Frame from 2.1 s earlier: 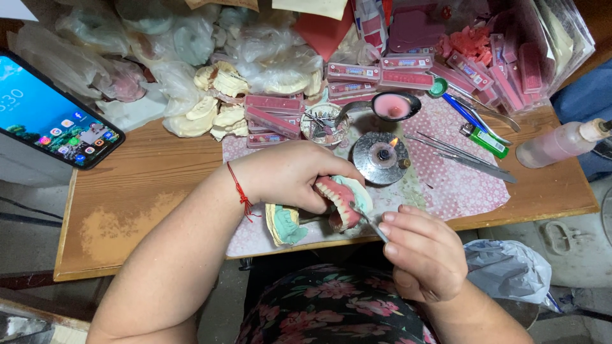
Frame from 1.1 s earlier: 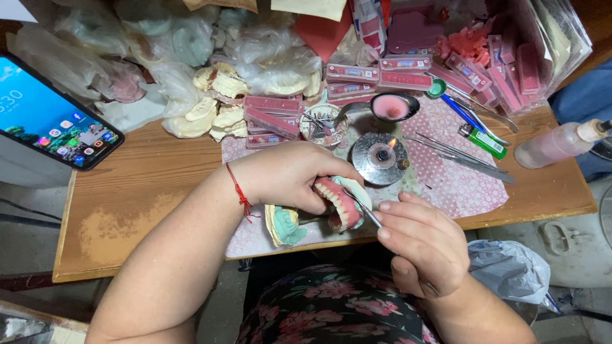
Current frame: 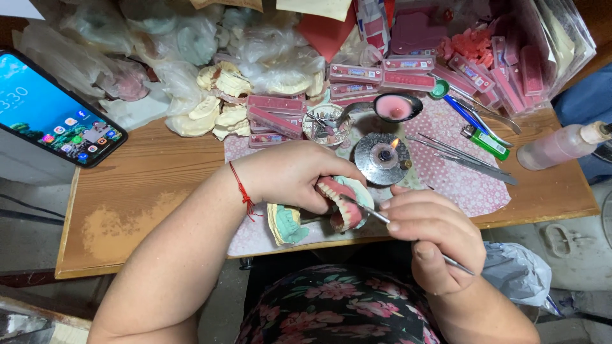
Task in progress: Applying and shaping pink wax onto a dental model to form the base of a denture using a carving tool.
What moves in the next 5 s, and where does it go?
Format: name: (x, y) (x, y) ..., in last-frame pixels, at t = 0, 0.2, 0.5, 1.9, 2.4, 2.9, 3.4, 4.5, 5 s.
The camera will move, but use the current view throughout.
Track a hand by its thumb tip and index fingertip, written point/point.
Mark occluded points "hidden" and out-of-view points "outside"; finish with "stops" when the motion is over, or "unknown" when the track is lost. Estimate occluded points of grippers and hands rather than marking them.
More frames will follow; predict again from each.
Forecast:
dental model with pink wax denture on hinged articulator: (340, 204) (341, 204) (340, 202) (339, 200) (339, 199) (341, 201) (342, 204) (346, 221) (353, 227)
metal wax carving tool: (409, 237) (410, 228) (407, 243) (376, 221) (387, 231) (396, 219) (460, 177) (403, 198) (392, 208)
left hand: (322, 206)/(363, 189) (323, 205)/(364, 187) (323, 204)/(363, 184) (322, 203)/(361, 181) (320, 203)/(364, 182) (318, 204)/(361, 182) (322, 209)/(362, 184) (307, 264)/(290, 201) (290, 254)/(292, 188)
right hand: (424, 247)/(391, 232) (426, 241)/(395, 225) (431, 269)/(402, 246) (392, 261)/(380, 234) (400, 255)/(384, 237) (408, 233)/(385, 220) (450, 170)/(427, 164) (382, 238)/(401, 216) (373, 249)/(392, 224)

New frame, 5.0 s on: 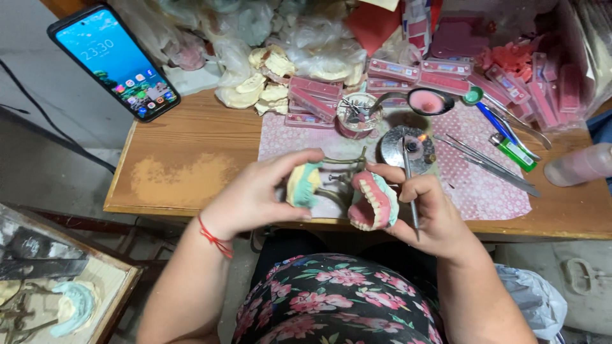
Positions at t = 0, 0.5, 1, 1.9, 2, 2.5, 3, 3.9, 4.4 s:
dental model with pink wax denture on hinged articulator: (370, 199) (354, 202) (351, 199) (338, 189) (339, 178) (344, 166) (347, 170) stops
metal wax carving tool: (409, 184) (400, 191) (397, 187) (476, 164) (475, 164) (489, 128) (483, 127) (482, 126) (487, 130)
left hand: (308, 217)/(319, 157) (337, 254)/(307, 171) (367, 238)/(355, 163) (362, 229)/(342, 155) (360, 219)/(344, 142) (367, 203)/(350, 133) (369, 207)/(351, 135) (364, 211)/(354, 139) (369, 208)/(353, 138)
right hand: (386, 221)/(407, 200) (370, 229)/(390, 212) (368, 226)/(388, 205) (478, 158)/(455, 150) (484, 158)/(455, 151) (498, 124)/(491, 123) (488, 126)/(484, 122) (490, 123)/(479, 119) (503, 134)/(493, 127)

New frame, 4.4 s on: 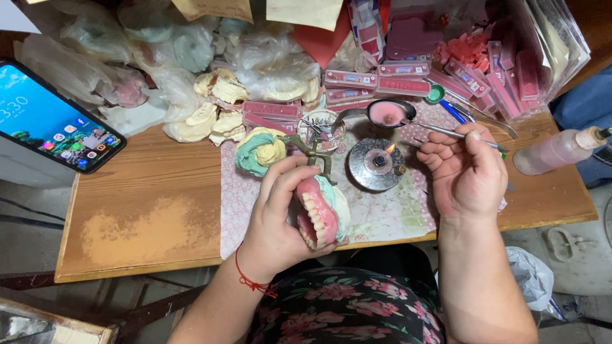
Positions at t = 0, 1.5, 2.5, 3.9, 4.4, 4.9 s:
metal wax carving tool: (453, 134) (400, 207) (404, 207) (444, 163) stops
left hand: (344, 242)/(315, 171) (347, 237)/(319, 172) (351, 256)/(322, 173) (350, 255)/(324, 171) (351, 247)/(323, 170) (353, 247)/(324, 169)
right hand: (469, 137)/(459, 130) (416, 205)/(402, 202) (420, 209)/(405, 204) (461, 160)/(439, 156) (448, 152)/(436, 153) (451, 153)/(439, 156)

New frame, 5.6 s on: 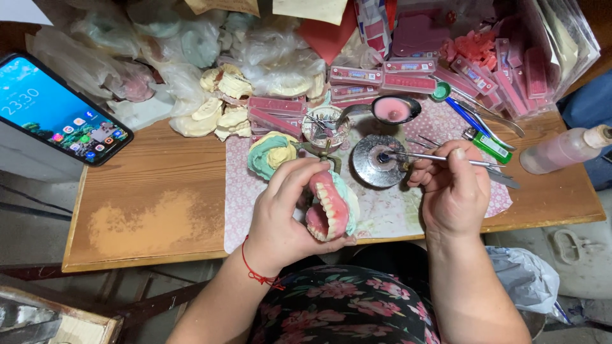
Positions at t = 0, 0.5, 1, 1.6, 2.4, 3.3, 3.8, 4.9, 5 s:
metal wax carving tool: (443, 159) (443, 159) (445, 177) (414, 216) (406, 205) (401, 213) (401, 219) (402, 214) (404, 211)
right hand: (456, 151)/(443, 154) (456, 151)/(442, 155) (463, 166)/(442, 171) (423, 215)/(407, 213) (421, 200)/(400, 201) (422, 208)/(399, 211) (422, 219)/(394, 216) (418, 215)/(393, 212) (417, 210)/(391, 207)

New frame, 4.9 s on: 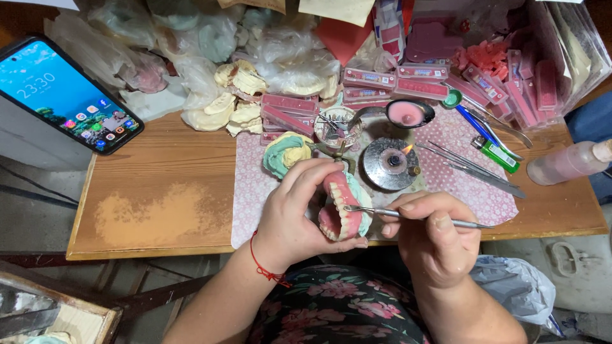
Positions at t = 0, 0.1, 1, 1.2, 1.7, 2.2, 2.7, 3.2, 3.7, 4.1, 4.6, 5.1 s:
metal wax carving tool: (417, 217) (420, 213) (470, 140) (469, 141) (466, 142) (459, 137) (458, 162) (456, 172) (439, 218) (434, 217) (436, 206) (437, 209)
right hand: (434, 218)/(408, 215) (434, 213)/(406, 209) (480, 131)/(462, 131) (478, 133)/(460, 131) (478, 132)/(458, 132) (479, 129)/(454, 129) (466, 154)/(446, 155) (479, 164)/(455, 168) (450, 215)/(429, 216) (449, 215)/(428, 214) (450, 204)/(428, 204) (448, 209)/(428, 210)

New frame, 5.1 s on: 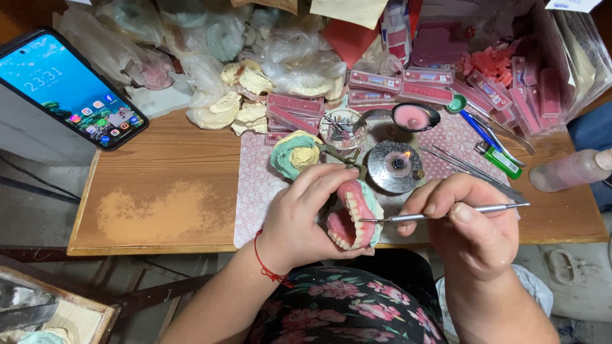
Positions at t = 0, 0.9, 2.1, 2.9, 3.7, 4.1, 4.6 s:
dental model with pink wax denture on hinged articulator: (354, 209) (353, 209) (351, 209) (347, 204) (342, 201) stops
metal wax carving tool: (444, 213) (438, 212) (425, 215) (421, 244) (382, 244) (384, 256) (382, 253)
left hand: (377, 251)/(355, 174) (375, 253)/(353, 173) (375, 254)/(352, 171) (370, 250)/(344, 169) (368, 249)/(338, 167) (364, 251)/(338, 167) (365, 246)/(335, 166)
right hand: (456, 213)/(435, 214) (456, 211)/(430, 210) (450, 210)/(421, 211) (446, 265)/(415, 241) (403, 277)/(390, 252) (410, 281)/(391, 268) (402, 282)/(390, 263)

